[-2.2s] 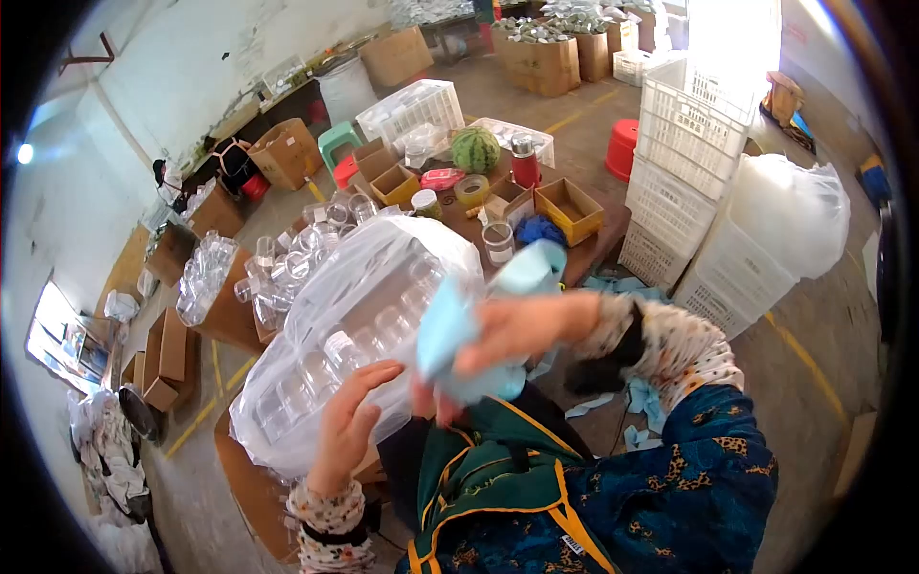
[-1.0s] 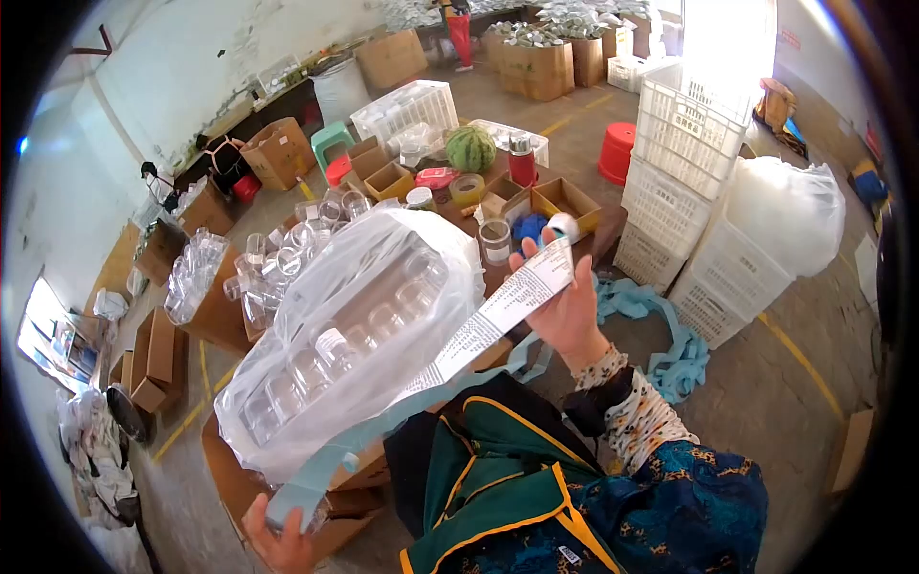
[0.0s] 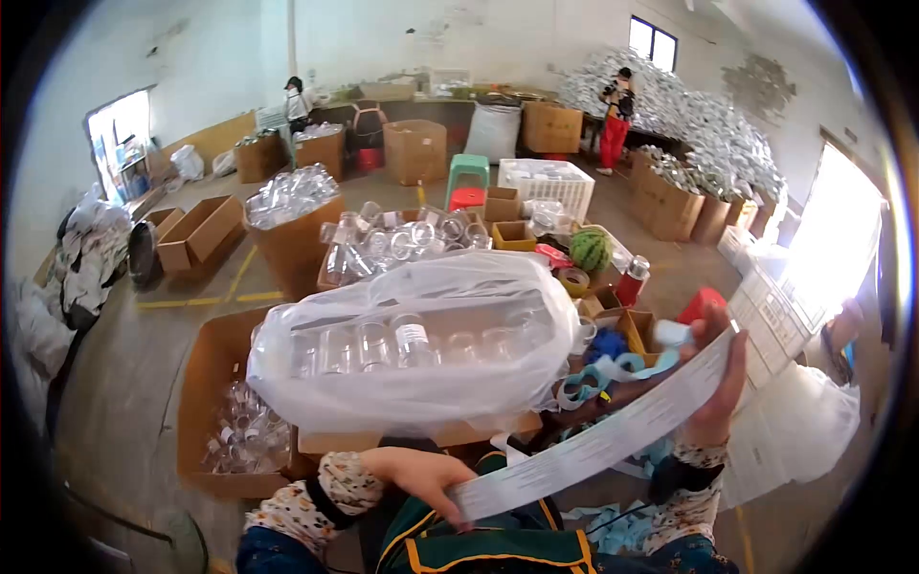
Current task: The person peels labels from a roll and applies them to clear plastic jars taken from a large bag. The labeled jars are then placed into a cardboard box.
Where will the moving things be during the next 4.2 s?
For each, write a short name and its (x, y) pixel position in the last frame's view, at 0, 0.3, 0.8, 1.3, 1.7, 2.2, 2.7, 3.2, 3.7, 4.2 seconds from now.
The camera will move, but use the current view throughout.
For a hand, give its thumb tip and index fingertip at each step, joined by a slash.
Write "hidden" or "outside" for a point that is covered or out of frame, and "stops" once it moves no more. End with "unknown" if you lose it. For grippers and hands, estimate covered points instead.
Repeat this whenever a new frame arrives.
label strip with blue backing: (610, 442) (558, 432) (471, 469) (365, 475) (396, 455) (453, 455) (405, 443) (382, 424) (395, 445) (376, 466)
left hand: (455, 518)/(476, 513) (347, 489)/(348, 477) (187, 479)/(187, 472) (173, 474)/(168, 469) (344, 440)/(332, 427) (439, 484)/(434, 461) (369, 424)/(357, 396) (356, 412)/(368, 396) (387, 444)/(390, 438) (359, 460)/(371, 454)
right hand: (747, 330)/(708, 305) (742, 315)/(724, 295) (739, 323)/(726, 304) (667, 377)/(671, 362) outside/(524, 522) (446, 516)/(455, 460) (421, 469)/(443, 456) (425, 478)/(428, 467) (388, 414)/(370, 390) (386, 453)/(353, 434)

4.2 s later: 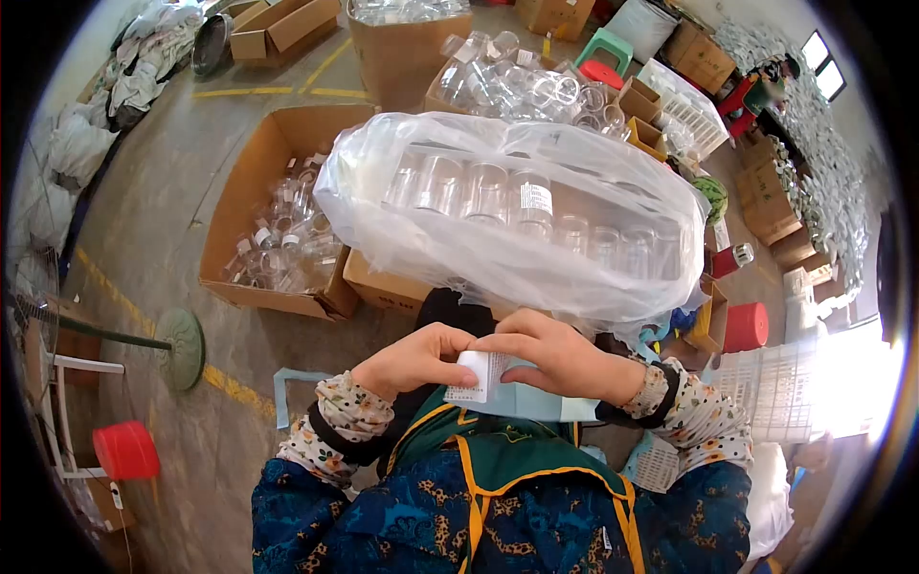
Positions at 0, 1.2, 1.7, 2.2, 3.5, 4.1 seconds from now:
label strip with blue backing: (495, 390) (485, 359) (478, 347) (475, 353) (468, 352) (502, 353)
pair of clear plastic jars: (510, 198) (510, 198) (510, 198) (473, 197) hidden hidden
left hand: (478, 378)/(489, 369) (419, 341)/(436, 341) (415, 335)/(432, 334) (414, 339)/(432, 338) (440, 346)/(449, 341) (445, 346)/(456, 347)
right hand: (509, 373)/(483, 343) (488, 170)/(474, 163) (484, 168)/(467, 148) (507, 185)/(506, 170) (461, 337)/(427, 314) (539, 233)/(538, 233)

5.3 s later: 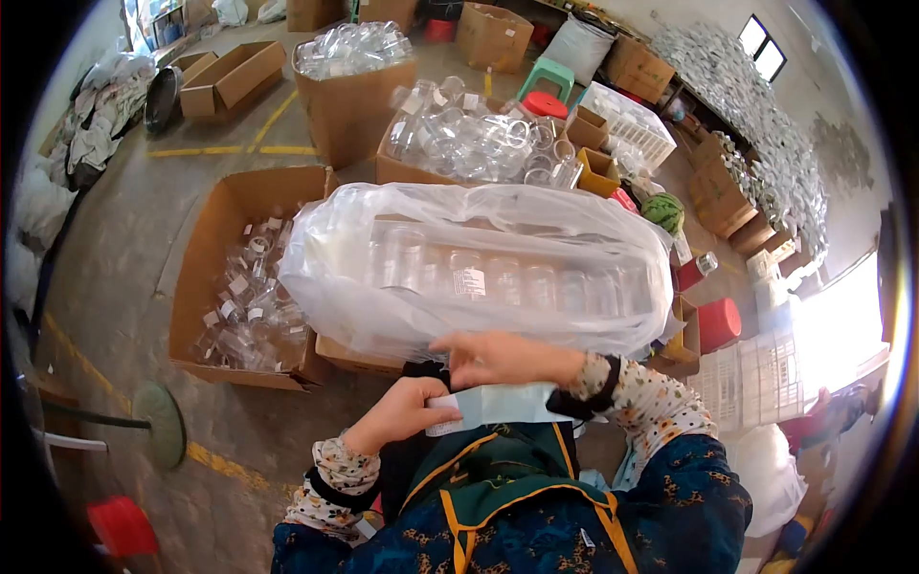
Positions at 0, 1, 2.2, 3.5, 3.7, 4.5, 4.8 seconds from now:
label strip with blue backing: (495, 406) (479, 447) (456, 415) (456, 423) (457, 422) (452, 419) (475, 411)
pair of clear plastic jars: (442, 268) (442, 268) (442, 268) (230, 133) (195, 237) hidden hidden
left hand: (459, 410)/(448, 405) (451, 448)/(469, 442) (398, 421)/(410, 417) (405, 429)/(417, 423) (402, 429)/(414, 425) (410, 425)/(421, 422) (420, 426)/(429, 424)
right hand: (456, 379)/(438, 347) (492, 434)/(493, 425) (418, 225)/(410, 202) (293, 95)/(285, 98) (384, 246)/(388, 251) (362, 219)/(366, 216) (434, 213)/(434, 222)

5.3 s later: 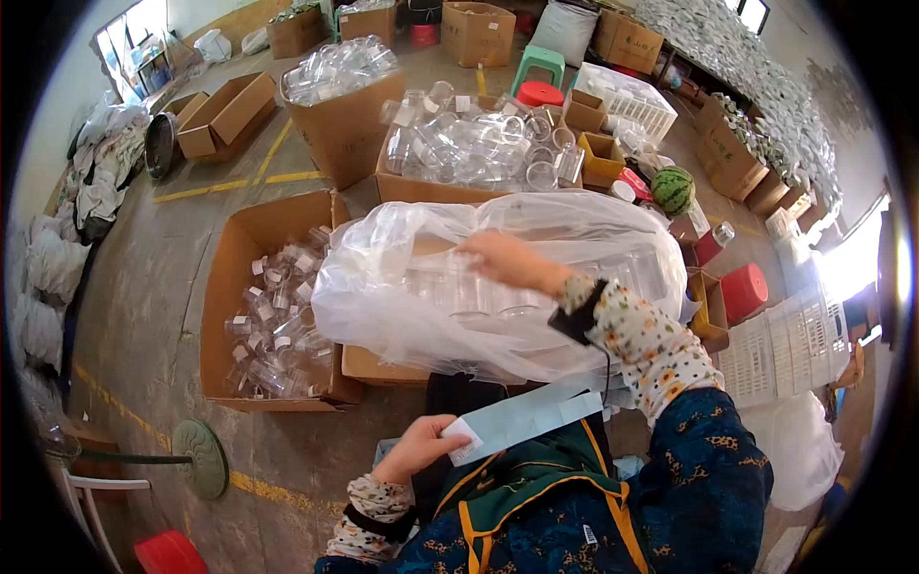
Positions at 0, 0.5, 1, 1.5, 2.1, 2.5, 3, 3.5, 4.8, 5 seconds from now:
label strip with blue backing: (517, 419) (547, 438) (566, 465) (522, 432) (523, 436) (544, 445) (550, 495) (496, 431) (481, 440) (454, 433)
pair of clear plastic jars: (491, 287) (491, 287) (491, 287) (491, 287) (491, 287) (491, 287) (491, 287) (491, 287) (493, 275) (481, 311)
left hand: (469, 435)/(474, 430) (509, 449)/(513, 437) (536, 458)/(549, 442) (463, 436)/(473, 429) (472, 441)/(479, 439) (509, 435)/(492, 421) (511, 492)/(523, 485) (437, 438)/(449, 431) (441, 439)/(449, 434) (396, 376)/(365, 337)
right hand: (467, 262)/(458, 246) (569, 417)/(539, 395) (568, 451)/(569, 445) (536, 256)/(523, 239) (521, 283)/(507, 263) (522, 431)/(493, 393) (547, 494)/(527, 496) (519, 269)/(504, 240) (468, 264)/(479, 251) (454, 307)/(461, 283)

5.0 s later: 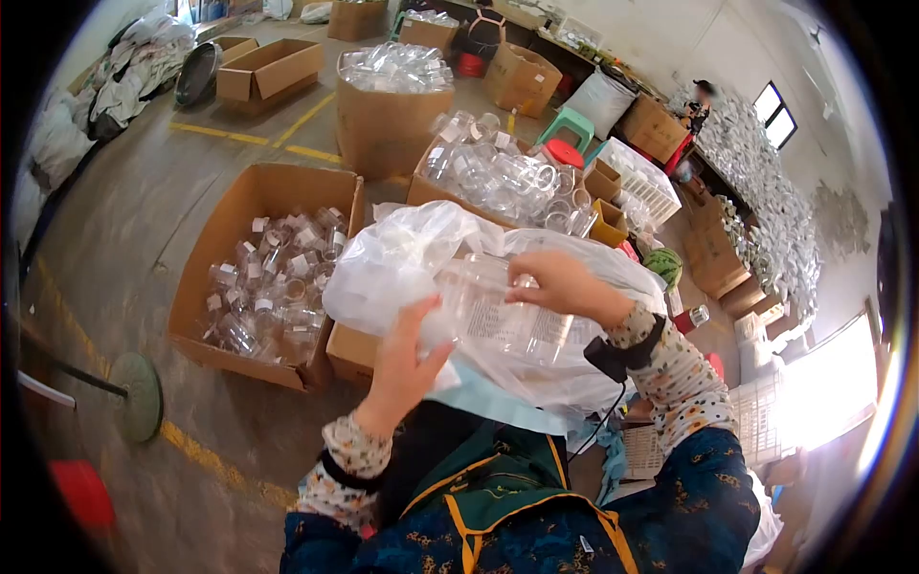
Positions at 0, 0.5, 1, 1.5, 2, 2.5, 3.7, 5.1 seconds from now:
label strip with blue backing: (495, 402) (479, 424) (399, 397) (429, 385) (513, 435) (551, 446) (522, 419) (545, 414)
pair of clear plastic jars: (505, 316) (444, 386) (256, 286) hidden hidden hidden hidden hidden
left hand: (450, 341)/(435, 297) (434, 381)/(415, 375) (233, 311)/(232, 305) (392, 345)/(384, 326) (501, 431)/(510, 423) (544, 445)/(544, 443) (472, 422)/(475, 422) (517, 416)/(510, 413)
right hand: (511, 295)/(520, 277) (531, 382)/(528, 372) (412, 242)/(402, 210) (428, 383)/(401, 352) (528, 430)/(511, 414) (555, 438)/(553, 423) (520, 304)/(510, 297) (553, 401)/(539, 381)

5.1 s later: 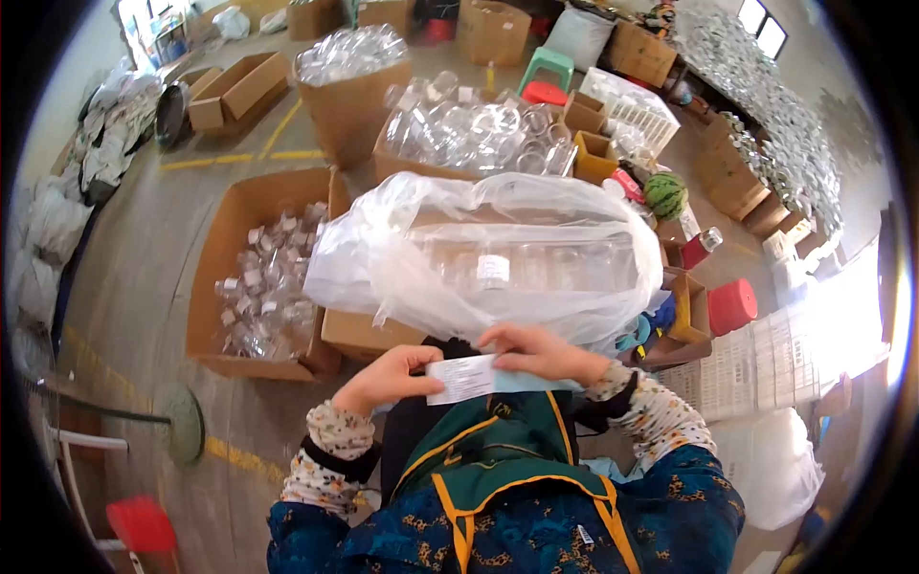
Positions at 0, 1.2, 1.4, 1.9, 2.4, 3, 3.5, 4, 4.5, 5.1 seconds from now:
label strip with blue backing: (485, 377) (497, 384) (491, 382) (482, 383) (459, 391) (440, 391) (483, 425) (493, 390) (481, 382) (488, 380)
pair of clear plastic jars: (511, 268) (511, 268) (511, 268) (499, 263) (273, 167) hidden hidden hidden hidden hidden
left hand: (446, 383)/(442, 380) (434, 382)/(442, 383) (434, 383)/(443, 382) (434, 388)/(444, 389) (415, 392)/(419, 394) (397, 393)/(406, 391) (454, 412)/(476, 409) (431, 380)/(443, 381) (427, 371)/(440, 372) (451, 387)/(453, 386)
right hand: (498, 362)/(479, 341) (534, 254)/(526, 248) (528, 262)/(518, 258) (512, 260)/(500, 238) (344, 159)/(328, 132) (461, 364)/(445, 353) (487, 417)/(474, 404) (529, 243)/(523, 229) (500, 269)/(491, 261) (509, 366)/(489, 342)

